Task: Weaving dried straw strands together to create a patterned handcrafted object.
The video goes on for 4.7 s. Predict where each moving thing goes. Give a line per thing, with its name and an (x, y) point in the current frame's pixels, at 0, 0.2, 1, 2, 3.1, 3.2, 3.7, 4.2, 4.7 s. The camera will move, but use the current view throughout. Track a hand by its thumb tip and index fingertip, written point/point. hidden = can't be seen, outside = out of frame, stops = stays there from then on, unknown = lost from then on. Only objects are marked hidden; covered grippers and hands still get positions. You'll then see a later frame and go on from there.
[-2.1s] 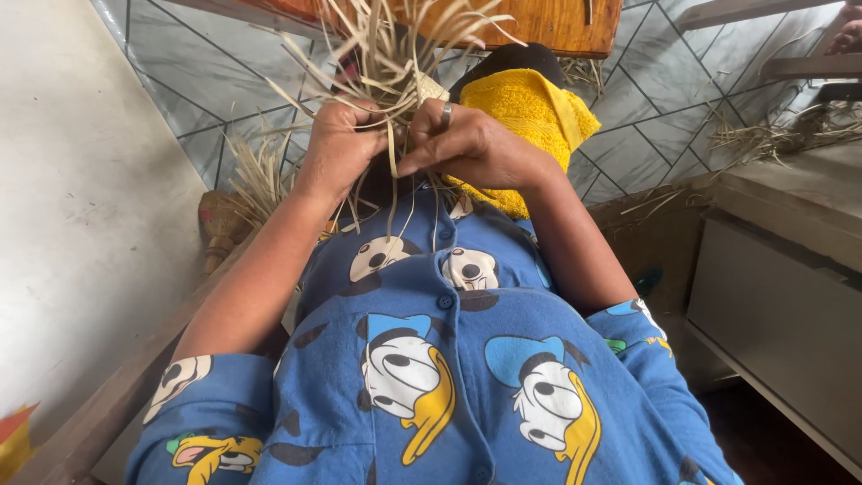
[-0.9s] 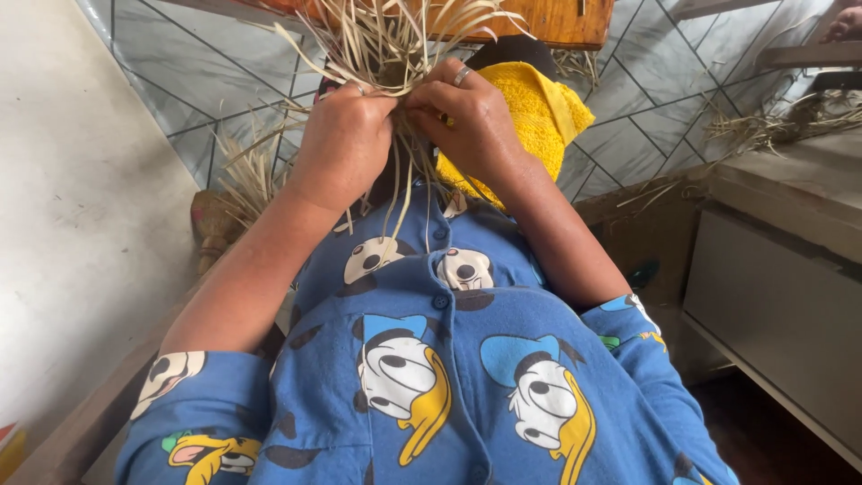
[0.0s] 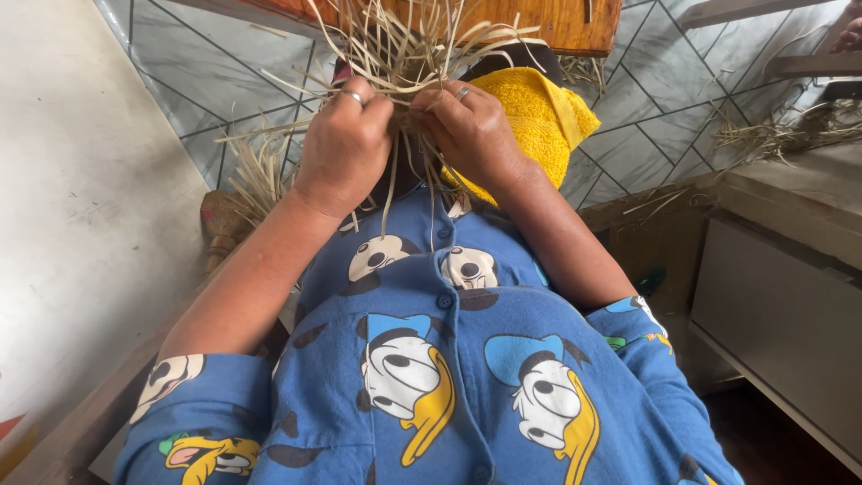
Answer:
partly woven straw piece with loose strands: (407, 81) (406, 81) (408, 81) (407, 78) (396, 72) (397, 76) (411, 76) (424, 65) (430, 64)
left hand: (361, 118)/(376, 122) (395, 118)/(402, 117) (387, 127)/(396, 119) (405, 119)/(403, 113) (404, 125)/(396, 132) (413, 119)/(414, 123) (414, 110)/(418, 101) (397, 77)/(404, 85) (416, 75)/(413, 73)
right hand: (414, 106)/(421, 108) (411, 110)/(417, 108) (407, 126)/(423, 118) (409, 132)/(419, 122) (414, 108)/(425, 106) (410, 113)/(428, 112) (422, 141)/(427, 148) (486, 231)/(475, 231) (427, 225)/(452, 220)

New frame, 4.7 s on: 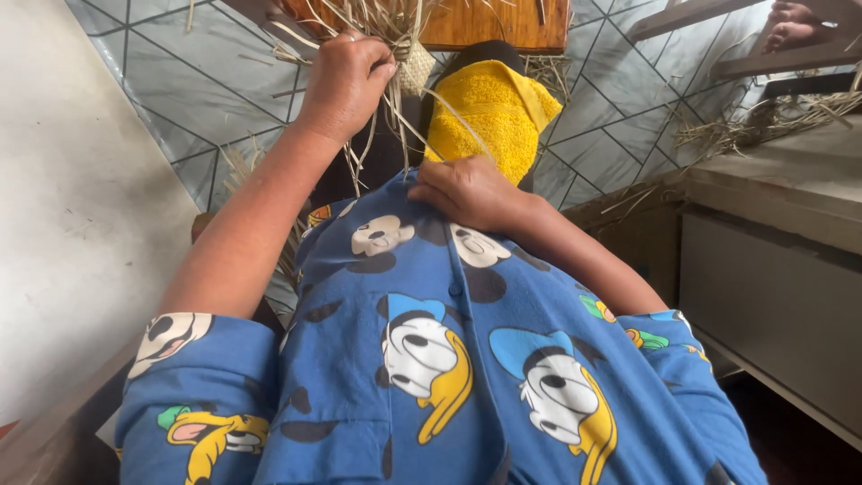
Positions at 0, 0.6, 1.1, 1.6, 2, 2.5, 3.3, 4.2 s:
partly woven straw piece with loose strands: (404, 57) (399, 60) (389, 70) (404, 81) (452, 92) (450, 88) stops
left hand: (393, 67)/(390, 65) (386, 84)/(389, 79) (386, 91)/(387, 96) (397, 99)/(401, 110) (451, 108)/(435, 122) (433, 109)/(432, 116) (436, 104)/(439, 113) (447, 104)/(447, 110)
right hand: (412, 193)/(435, 188) (592, 177)/(597, 179) (401, 120)/(424, 100) (440, 103)/(438, 92) (467, 118)/(466, 93) (455, 112)/(459, 111) (435, 114)/(442, 101) (451, 94)/(452, 98)

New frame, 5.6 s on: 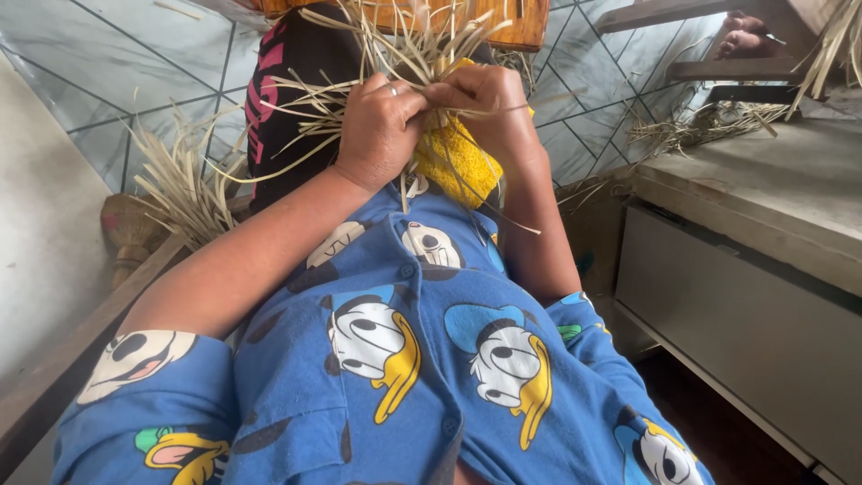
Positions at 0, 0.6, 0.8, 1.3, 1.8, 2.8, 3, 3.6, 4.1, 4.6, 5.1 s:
left hand: (427, 106)/(424, 114) (428, 107)/(426, 110) (433, 95)/(396, 123) (431, 118)/(420, 123) (425, 111)/(410, 109) (412, 118)/(416, 103) (401, 114)/(405, 101) (402, 104)/(416, 98) (431, 111)/(424, 103) (422, 110)/(411, 121) (443, 115)/(417, 125)
right hand: (426, 89)/(455, 111) (468, 98)/(464, 90) (437, 112)/(437, 101) (376, 174)/(384, 174) (358, 181)/(359, 179) (362, 181)/(356, 176) (372, 187)/(358, 186) (450, 107)/(450, 95) (443, 101)/(437, 99) (429, 93)/(435, 92) (433, 109)/(425, 101)

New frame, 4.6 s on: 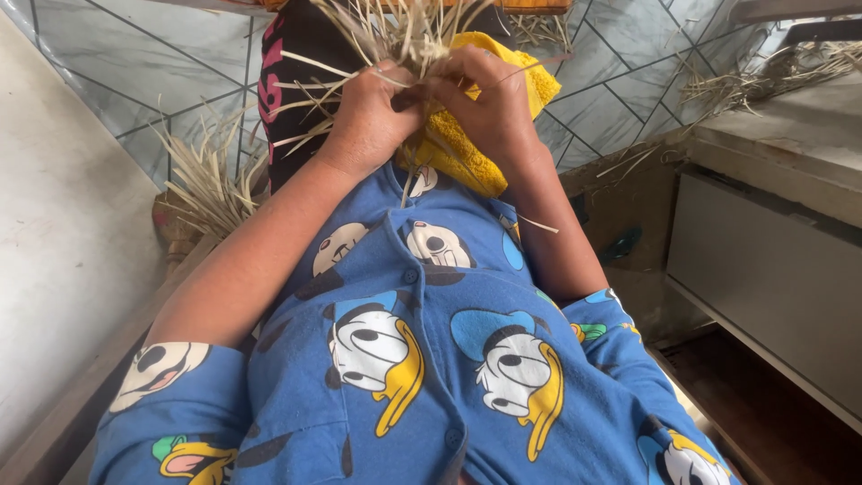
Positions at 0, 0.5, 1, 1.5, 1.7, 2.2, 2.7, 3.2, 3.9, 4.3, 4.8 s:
partly woven straw piece with loose strands: (418, 67) (420, 71) (422, 71) (415, 57) (419, 54) (426, 58) (416, 60) (422, 56) (479, 74) (471, 72) (467, 72)
left hand: (424, 99)/(413, 113) (445, 103)/(419, 117) (426, 96)/(419, 119) (420, 91)/(407, 105) (426, 90)/(421, 93) (434, 84)/(433, 81) (423, 80)/(415, 88) (426, 68)/(417, 78) (461, 90)/(473, 100) (476, 101)/(469, 102) (470, 110)/(471, 114)
right hand: (427, 82)/(433, 80) (434, 98)/(422, 91) (437, 109)/(428, 108) (425, 57)/(428, 65) (430, 48)/(437, 49) (451, 69)/(452, 71) (446, 55)/(425, 51) (454, 74)/(441, 77) (488, 92)/(484, 96) (483, 87)/(485, 90) (483, 66)/(475, 74)

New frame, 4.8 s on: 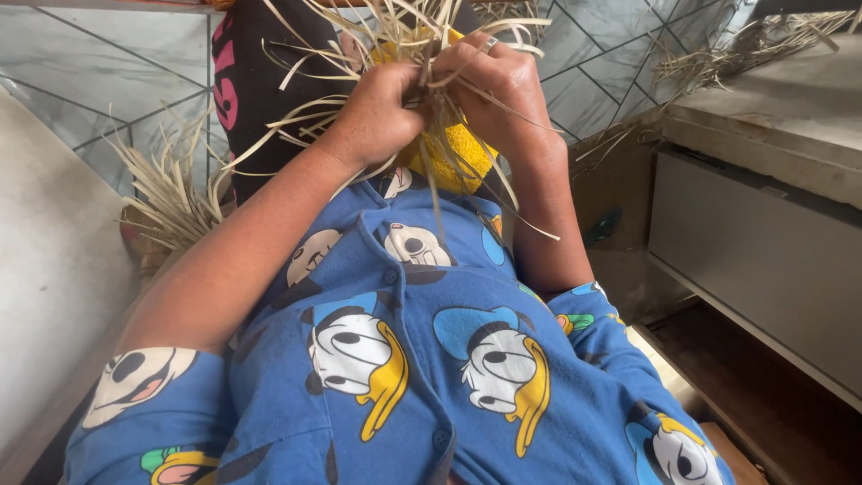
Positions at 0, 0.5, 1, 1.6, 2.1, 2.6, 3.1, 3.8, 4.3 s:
partly woven straw piece with loose strands: (428, 70) (435, 87) (442, 91) (432, 73) (434, 77) (437, 74) (442, 74) stops
left hand: (435, 109)/(437, 112) (439, 106)/(445, 104) (444, 111)/(437, 123) (442, 108)/(439, 117) (455, 102)/(459, 97) (451, 109)/(447, 125) (448, 103)/(459, 101) (460, 99)/(445, 119) (466, 97)/(449, 112)
right hand: (443, 64)/(435, 73) (451, 119)/(457, 126) (470, 130)/(468, 136) (459, 81)/(457, 80) (463, 103)/(469, 83) (460, 66)/(467, 69) (459, 81)/(471, 87) (476, 85)/(477, 83) (491, 56)/(491, 54)

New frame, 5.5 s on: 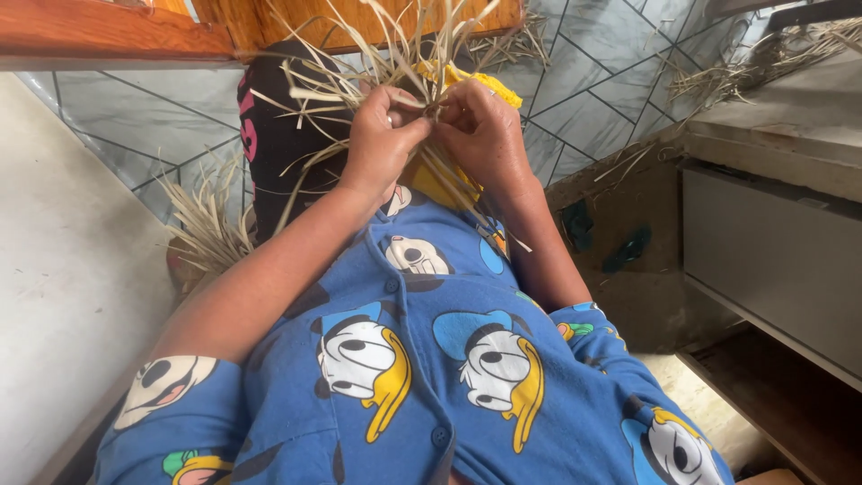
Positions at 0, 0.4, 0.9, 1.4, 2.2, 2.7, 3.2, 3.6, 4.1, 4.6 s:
partly woven straw piece with loose strands: (428, 100) (420, 95) (418, 82) (433, 112) (433, 114) (431, 104) (430, 104) (433, 104) (432, 118) (430, 124)
left hand: (429, 122)/(417, 108) (413, 117)/(410, 112) (411, 101)/(420, 96) (426, 131)/(421, 127) (406, 123)/(424, 113) (442, 120)/(448, 123) (456, 132)/(456, 130) (449, 127)/(450, 98) (438, 138)/(447, 140) (427, 146)/(428, 154)
right hand: (437, 128)/(452, 120) (426, 122)/(426, 103) (435, 106)/(427, 105) (368, 191)/(368, 195) (473, 116)/(463, 120) (450, 93)/(448, 94) (443, 72)/(440, 78) (467, 115)/(485, 98) (453, 135)/(449, 132) (443, 139)/(450, 143)

